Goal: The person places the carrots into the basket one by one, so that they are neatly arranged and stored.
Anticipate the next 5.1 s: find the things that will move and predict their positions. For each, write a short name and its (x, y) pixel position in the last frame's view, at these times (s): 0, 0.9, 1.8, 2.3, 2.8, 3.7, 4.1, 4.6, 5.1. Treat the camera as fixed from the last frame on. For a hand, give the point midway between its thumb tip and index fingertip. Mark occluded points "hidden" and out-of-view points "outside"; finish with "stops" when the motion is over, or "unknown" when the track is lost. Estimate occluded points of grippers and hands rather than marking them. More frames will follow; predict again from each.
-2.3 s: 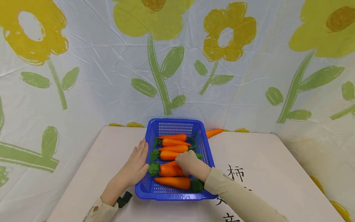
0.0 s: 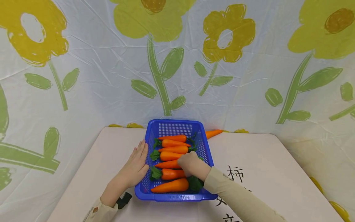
orange toy carrot with green leaves: (212, 133) (212, 133) (212, 133) (212, 133) (212, 133) (210, 133) (210, 135) (214, 141) (217, 145)
right hand: (180, 171) (173, 171) (177, 164) (188, 144) (209, 125) (217, 133) (215, 135) (217, 140) (223, 145)

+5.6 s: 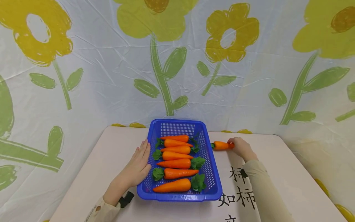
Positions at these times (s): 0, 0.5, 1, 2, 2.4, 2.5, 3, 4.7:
orange toy carrot with green leaves: (223, 146) (223, 137) (228, 130) (211, 127) (191, 142) (188, 148) (179, 172) (176, 188)
right hand: (231, 147) (233, 140) (239, 134) (219, 128) (202, 142) (199, 146) (193, 170) (173, 184)

